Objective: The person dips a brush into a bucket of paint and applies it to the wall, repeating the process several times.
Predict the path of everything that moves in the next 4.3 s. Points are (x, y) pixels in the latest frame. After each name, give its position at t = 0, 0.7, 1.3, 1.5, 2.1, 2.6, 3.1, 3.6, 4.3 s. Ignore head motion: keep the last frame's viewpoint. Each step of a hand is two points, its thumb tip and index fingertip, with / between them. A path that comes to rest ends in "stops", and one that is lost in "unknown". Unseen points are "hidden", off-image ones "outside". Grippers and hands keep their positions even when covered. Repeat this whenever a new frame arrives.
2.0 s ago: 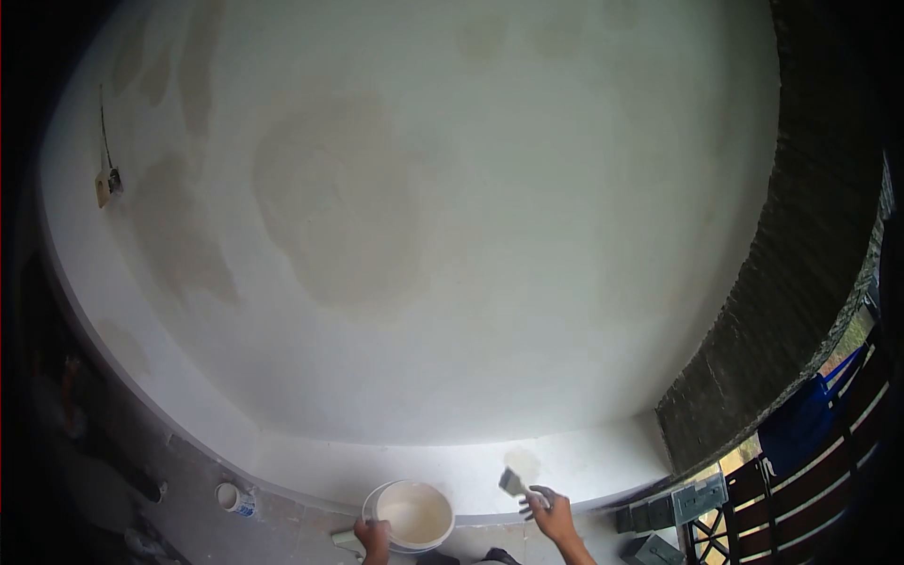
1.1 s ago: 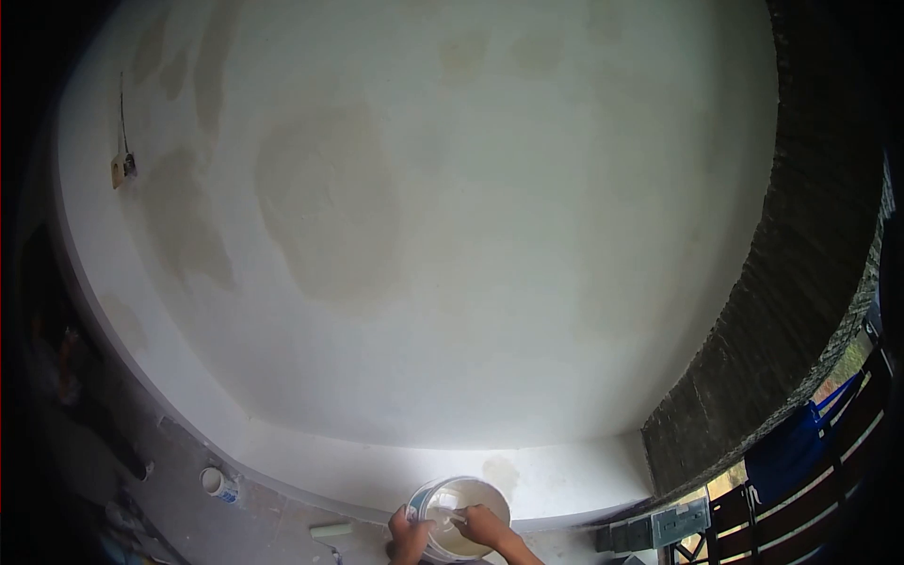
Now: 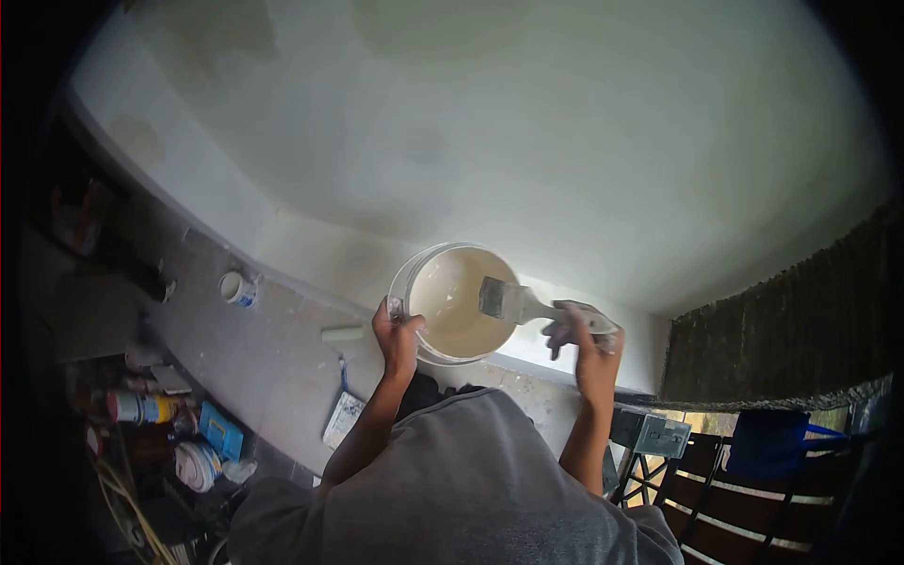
paint bucket with wire handle: (462, 301) (455, 313) (445, 284) (434, 283) (411, 261) (409, 274) (421, 274) (425, 285) (415, 282)
white-handled paintbrush: (530, 307) (507, 297) (605, 230) (667, 153) hidden hidden hidden hidden (575, 9)
left hand: (419, 320)/(413, 304) (420, 333)/(413, 320) (406, 300)/(400, 285) (396, 289)/(392, 276) (374, 245)/(373, 245) (366, 261)/(369, 260) (377, 264)/(377, 258) (381, 271)/(378, 264) (373, 285)/(371, 273)
right hand: (567, 310)/(555, 307) (552, 290)/(537, 296) (635, 256)/(622, 254) (738, 198)/(717, 193) unknown

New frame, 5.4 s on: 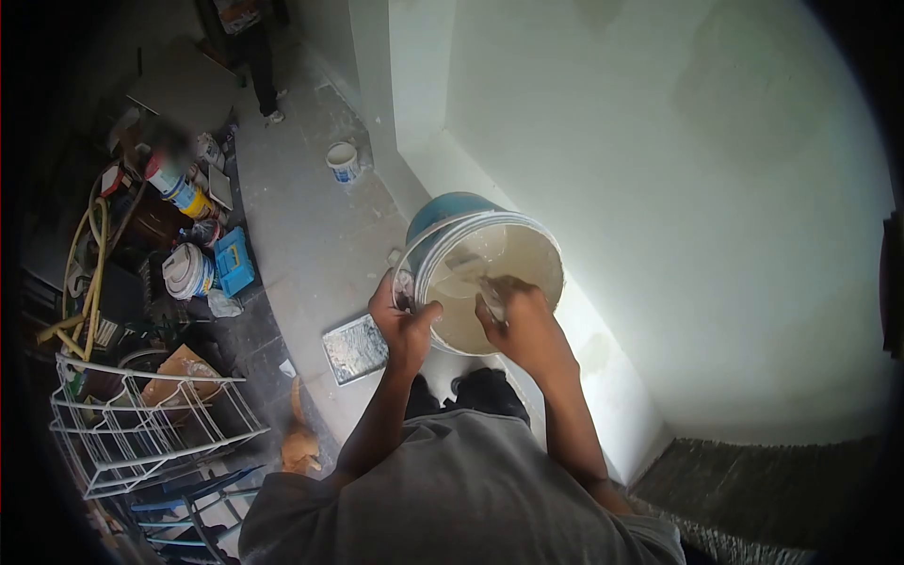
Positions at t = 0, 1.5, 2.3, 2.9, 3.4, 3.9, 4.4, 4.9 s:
paint bucket with wire handle: (487, 278) (438, 313) (450, 305) (462, 299) (493, 284) (485, 290) (524, 311) (598, 324)
white-handled paintbrush: (484, 287) (464, 323) (512, 340) (518, 346) (548, 324) (563, 322) (705, 339) hidden
left hand: (435, 306)/(423, 271) (396, 320)/(390, 297) (399, 309)/(391, 297) (420, 304)/(411, 290) (452, 289)/(447, 274) (441, 297)/(435, 271) (487, 308)/(481, 291) (571, 318)/(567, 303)
right hand: (488, 306)/(488, 283) (472, 343)/(472, 324) (554, 359)/(541, 347) (537, 377)/(534, 371) (565, 366)/(564, 353) (571, 355)/(564, 352) (698, 365)/(693, 370) (874, 341)/(879, 339)

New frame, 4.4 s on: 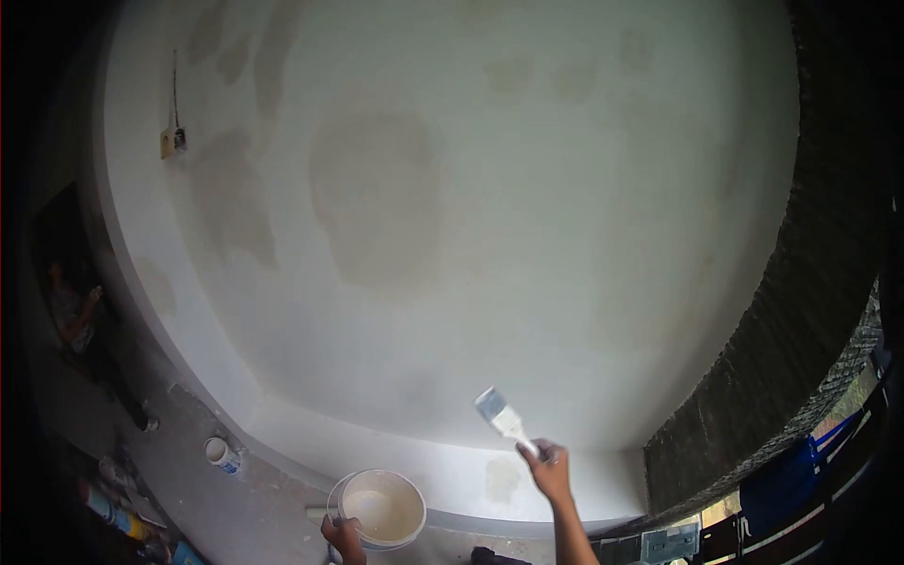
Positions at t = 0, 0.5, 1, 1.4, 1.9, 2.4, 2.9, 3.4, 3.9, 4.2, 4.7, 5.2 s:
paint bucket with wire handle: (381, 508) (442, 475) (426, 456) (410, 441) (424, 457) (429, 470) (433, 473) (423, 500) (361, 537) (361, 535) (387, 497) (391, 475)
white-handled paintbrush: (508, 424) (622, 211) (579, 115) (575, 108) (583, 126) (623, 178) (544, 436) (463, 497) (379, 546) (382, 535) (448, 410) (492, 55)
left hand: (352, 524)/(341, 515) (415, 490)/(405, 482) (395, 457)/(386, 451) (384, 445)/(376, 438) (395, 463)/(388, 455) (394, 470)/(389, 468) (408, 489)/(397, 475) (395, 515)/(381, 502) (344, 548)/(338, 547) (329, 541)/(326, 538) (355, 511)/(346, 500) (351, 478)/(348, 476)
right hand: (519, 447)/(526, 450) (638, 251)/(645, 238) (589, 149)/(594, 147) (586, 140)/(590, 142) (599, 153)/(601, 155) (636, 221)/(644, 214) (569, 447)/(569, 439) (484, 505)/(478, 494) (390, 542)/(384, 534) (396, 543)/(399, 536) (473, 441)/(473, 445) (508, 88)/(516, 94)

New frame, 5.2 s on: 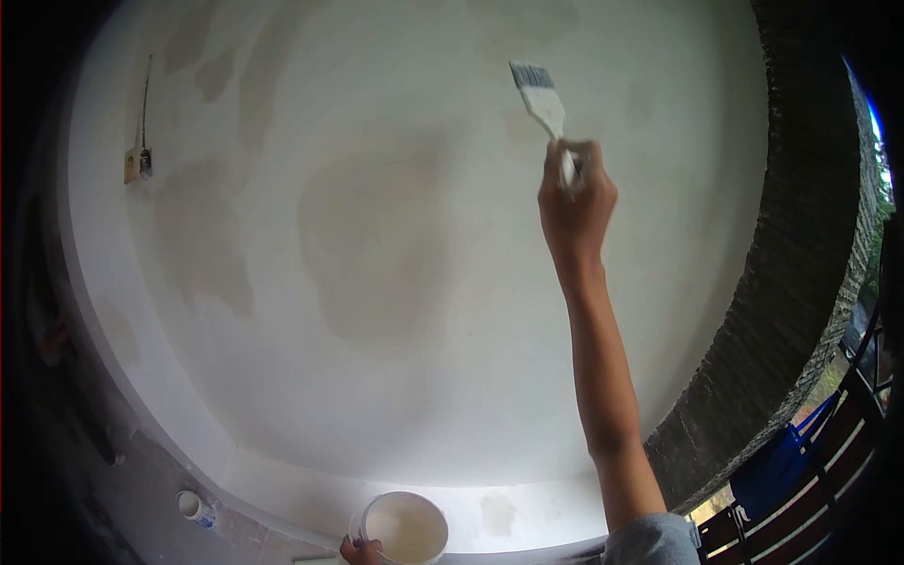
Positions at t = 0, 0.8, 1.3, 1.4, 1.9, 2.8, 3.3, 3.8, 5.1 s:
paint bucket with wire handle: (404, 528) (370, 520) (384, 529) (381, 529) (356, 483) (364, 492) (383, 493) (465, 494) (449, 511)
white-handled paintbrush: (545, 110) (502, 75) (468, 252) (464, 334) (396, 495) (396, 491) (479, 444) (663, 231) (659, 147)
left hand: (364, 537)/(359, 536) (326, 525)/(328, 531) (346, 531)/(342, 529) (348, 533)/(342, 528) (332, 505)/(320, 490) (340, 510)/(327, 496) (350, 509)/(338, 500) (432, 507)/(421, 501) (414, 524)/(411, 524)
right hand: (560, 148)/(565, 155) (515, 100)/(518, 104) (493, 293)/(500, 296) (484, 365)/(492, 365) (427, 505)/(428, 497) (423, 494)/(424, 495) (511, 455)/(510, 462) (669, 266)/(675, 268) (670, 161)/(674, 159)

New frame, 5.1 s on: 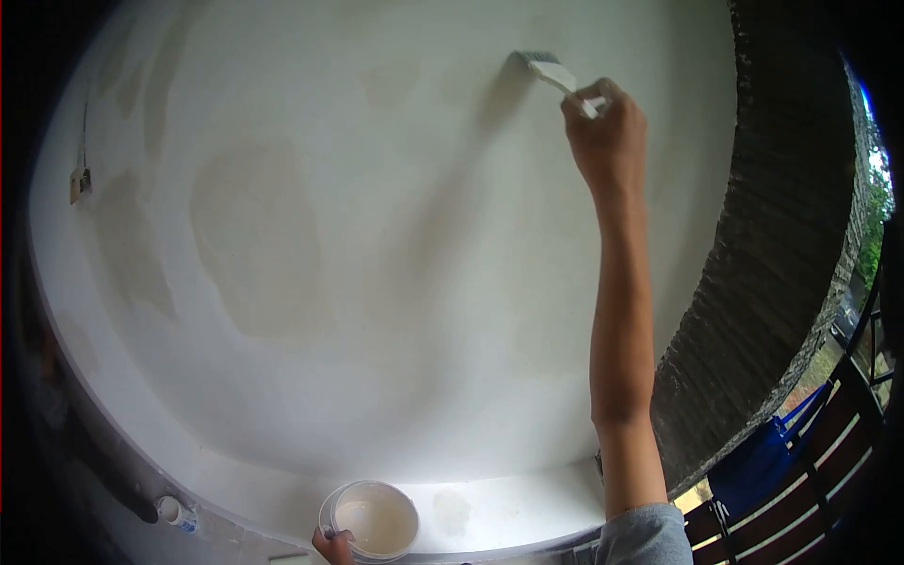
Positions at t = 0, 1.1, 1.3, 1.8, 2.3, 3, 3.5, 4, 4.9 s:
paint bucket with wire handle: (374, 520) (377, 534) (361, 536) (331, 526) (349, 537) (331, 539) (324, 538) (319, 517) (350, 521)
white-handled paintbrush: (558, 78) (544, 218) (477, 418) (331, 534) (339, 517) outside (365, 558) (378, 523) (557, 71)
left hand: (339, 532)/(335, 532) (345, 547)/(334, 539) (329, 551)/(313, 538) (308, 551)/(290, 532) (324, 559)/(307, 540) (313, 556)/(297, 541) (304, 554)/(291, 546) (292, 538)/(278, 533) (320, 532)/(311, 529)
right hand: (576, 93)/(585, 92) (564, 267)/(570, 272) (505, 437)/(513, 441) (354, 546)/(353, 534) (344, 528)/(347, 523) (385, 563)/(383, 558) (395, 551)/(395, 554) (412, 535)/(410, 540) (570, 107)/(579, 105)

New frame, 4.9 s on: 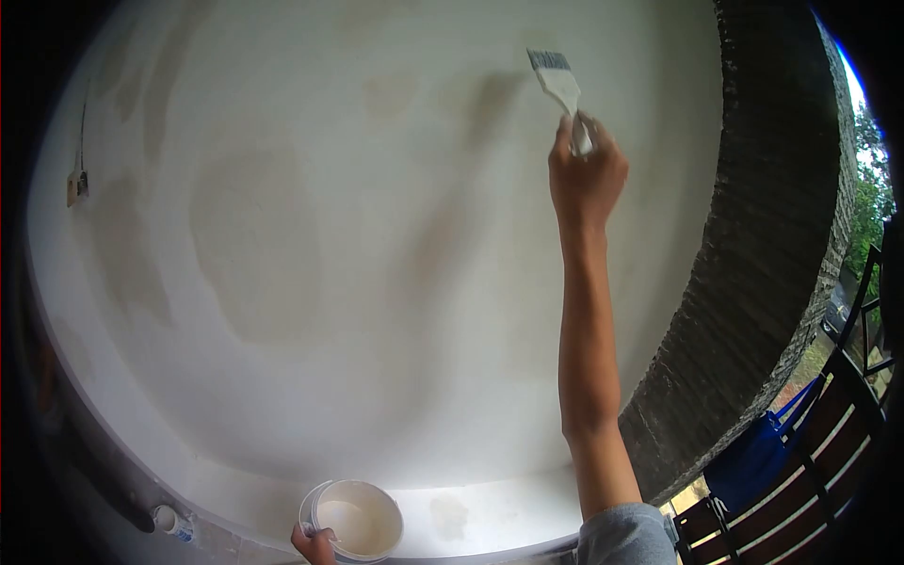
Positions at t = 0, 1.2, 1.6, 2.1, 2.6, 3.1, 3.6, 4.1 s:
paint bucket with wire handle: (356, 520) (362, 525) (390, 522) (398, 557) outside outside outside (456, 551)
white-handled paintbrush: (561, 89) (549, 113) (551, 147) (526, 550) outside outside outside (538, 521)
left hand: (325, 531)/(317, 529) (329, 533)/(321, 529) (355, 532)/(350, 530) (362, 560)/(355, 556) outside outside outside outside/(421, 562)
right hand: (572, 122)/(580, 120) (560, 139)/(570, 134) (565, 190)/(571, 184) (529, 555)/(522, 558) outside outside outside (550, 539)/(549, 546)

